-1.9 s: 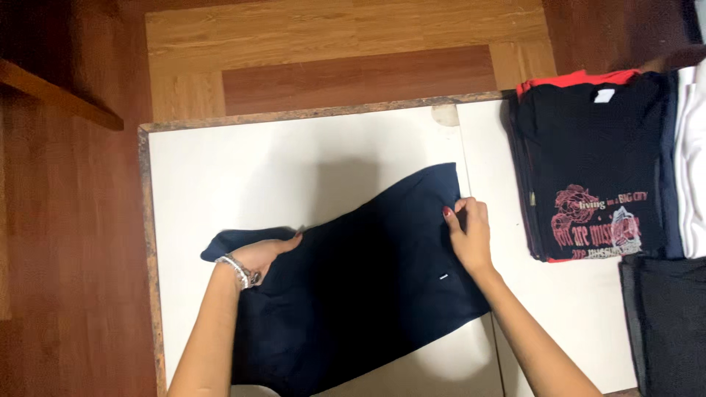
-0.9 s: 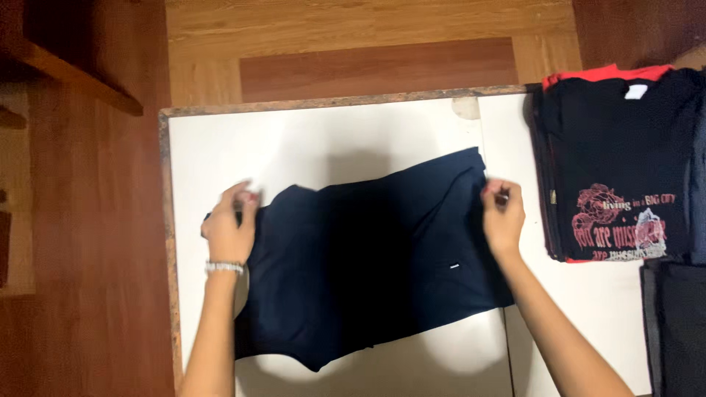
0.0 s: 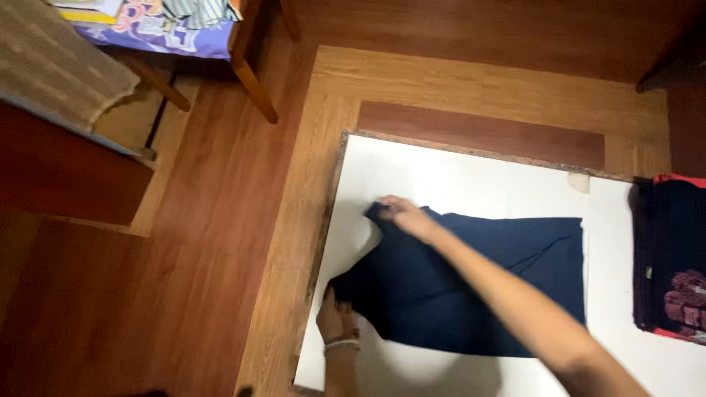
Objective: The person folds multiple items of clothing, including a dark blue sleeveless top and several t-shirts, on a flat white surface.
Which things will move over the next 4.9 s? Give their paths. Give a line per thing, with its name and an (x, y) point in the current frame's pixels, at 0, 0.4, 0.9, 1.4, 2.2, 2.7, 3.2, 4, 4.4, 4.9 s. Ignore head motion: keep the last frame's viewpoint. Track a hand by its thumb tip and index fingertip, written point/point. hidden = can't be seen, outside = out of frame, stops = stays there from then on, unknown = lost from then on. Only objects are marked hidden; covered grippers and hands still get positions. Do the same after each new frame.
dark blue sleeveless top: (469, 285) (398, 276) (332, 334) (306, 364) (350, 369) outside outside (471, 275) (480, 298) outside
left hand: (334, 286)/(346, 293) (286, 227)/(301, 218) (73, 305)/(82, 284) (114, 336)/(114, 320) (162, 381)/(7, 379) outside (540, 370)/(490, 330) (394, 310)/(399, 313) outside outside
right hand: (379, 213)/(377, 205) (495, 157)/(477, 187) (539, 110)/(536, 127) (485, 145)/(484, 142) (588, 111)/(632, 21) unknown

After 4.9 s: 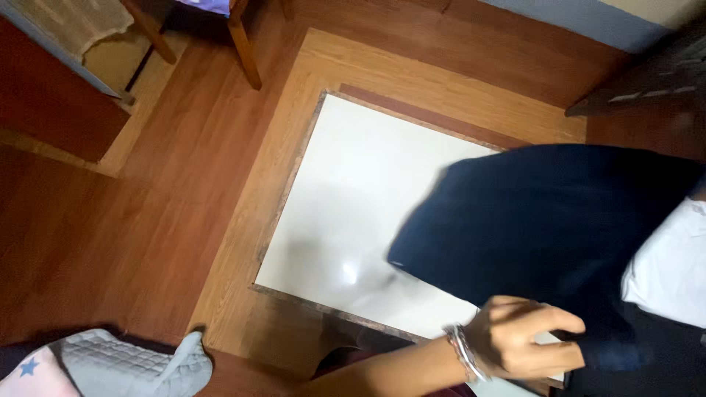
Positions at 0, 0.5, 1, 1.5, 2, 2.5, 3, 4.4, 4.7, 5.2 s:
dark blue sleeveless top: (552, 226) (502, 236) (380, 241) (373, 226) (375, 234) (374, 239) (374, 228) (376, 230) (378, 226) (383, 216)
left hand: (582, 359)/(585, 351) (403, 265)/(403, 284) (281, 249)/(280, 255) (296, 258)/(275, 261) (317, 261)/(304, 268) (306, 264)/(291, 280) (304, 192)/(302, 191) (346, 159)/(342, 169) (343, 154)/(340, 164) (352, 148)/(344, 146)
right hand: (643, 135)/(652, 101) (504, 138)/(476, 113) (322, 161)/(317, 150) (374, 211)/(375, 197) (409, 261)/(427, 249) (419, 262)/(439, 251) (477, 219)/(486, 221) (473, 194)/(484, 192) (487, 191)/(486, 191) (485, 174)/(489, 178)

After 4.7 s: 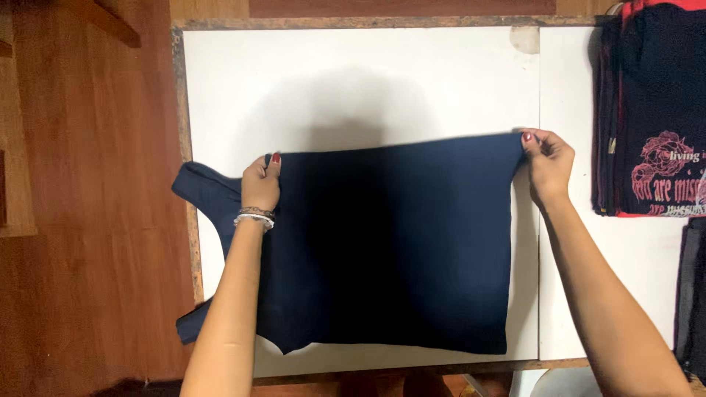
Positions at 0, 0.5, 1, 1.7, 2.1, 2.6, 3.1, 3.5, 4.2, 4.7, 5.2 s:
dark blue sleeveless top: (370, 248) (372, 234) (376, 231) (379, 230) (374, 227) (373, 229) (365, 233) (367, 239) (389, 250) (390, 251) (379, 243)
left hand: (279, 156)/(282, 172) (286, 147)/(272, 149) (306, 169)/(304, 148) (323, 181)/(307, 143) (321, 183)/(304, 145) (322, 184)/(305, 146) (361, 170)/(340, 138) (459, 137)/(462, 113) (470, 126)/(488, 124) (407, 256)/(408, 245) (319, 350)/(312, 331)
right hand: (522, 134)/(520, 132) (511, 104)/(519, 107) (510, 112)/(530, 100) (514, 96)/(524, 104) (480, 114)/(494, 110) (500, 100)/(508, 95) (481, 198)/(518, 191) (489, 261)/(508, 248) (506, 341)/(512, 333) (509, 360)/(512, 339) (512, 351)/(507, 333)

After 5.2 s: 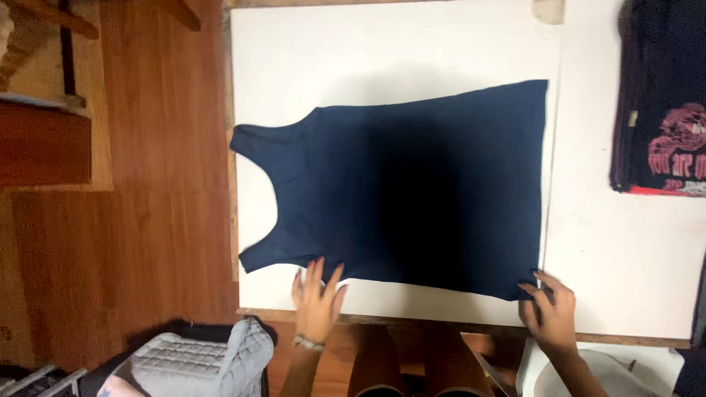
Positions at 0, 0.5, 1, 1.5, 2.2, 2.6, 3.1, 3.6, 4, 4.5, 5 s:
dark blue sleeveless top: (403, 193) (397, 196) (393, 179) (394, 175) (397, 171) (396, 169) (397, 170) (397, 170) (397, 170) (395, 164) (392, 173)
left hand: (343, 284)/(337, 266) (320, 277)/(323, 266) (304, 242)/(306, 233) (309, 214)/(301, 214) (309, 205)/(300, 205) (312, 205)/(296, 203) (364, 219)/(364, 189) (355, 218)/(349, 187) (356, 221)/(348, 189) (327, 115)/(317, 89) (321, 142)/(324, 130)
right hand: (527, 303)/(524, 286) (543, 301)/(536, 288) (549, 261)/(558, 256) (538, 206)/(546, 209) (541, 195)/(548, 200) (543, 197)/(559, 202) (451, 219)/(454, 188) (483, 205)/(496, 176) (483, 203)/(493, 175) (514, 101)/(523, 74) (537, 123)/(538, 115)

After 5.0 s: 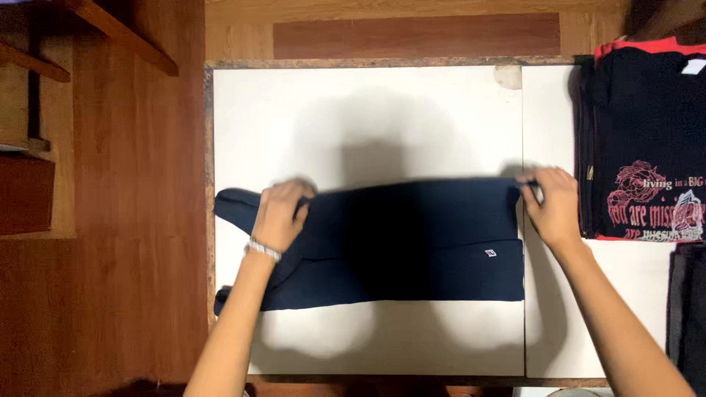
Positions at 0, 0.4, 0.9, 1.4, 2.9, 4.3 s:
dark blue sleeveless top: (381, 243) (384, 260) (382, 262) (386, 262) (386, 262) (410, 260)
left hand: (306, 208)/(310, 197) (313, 259)/(319, 251) (324, 270)/(320, 256) (331, 256)/(318, 223) (375, 260)/(370, 231) (405, 230)/(395, 210)
right hand: (520, 187)/(521, 180) (525, 246)/(523, 239) (524, 262)/(513, 249) (462, 248)/(473, 219) (439, 252)/(447, 223) (522, 213)/(538, 211)

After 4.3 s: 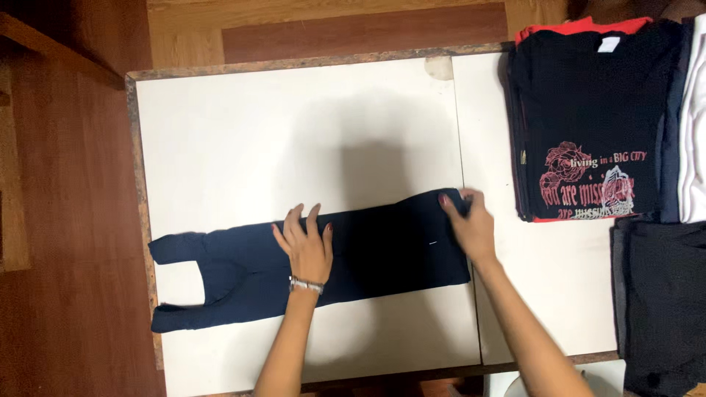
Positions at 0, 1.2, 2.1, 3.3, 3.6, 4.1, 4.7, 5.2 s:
dark blue sleeveless top: (325, 257) (375, 248) (315, 254) (295, 253) stops
left hand: (331, 226)/(319, 208) (367, 252)/(347, 224) (211, 240)/(236, 233) (229, 233)/(219, 235) (222, 236)/(212, 236) (300, 260)/(297, 228) (293, 230)/(277, 204) (349, 217)/(352, 199)
right hand: (442, 200)/(460, 196) (503, 221)/(499, 220) (260, 245)/(267, 234) (350, 200)/(354, 198) (354, 199)/(358, 195) (317, 256)/(322, 226) (365, 260)/(387, 243) (342, 269)/(366, 264)

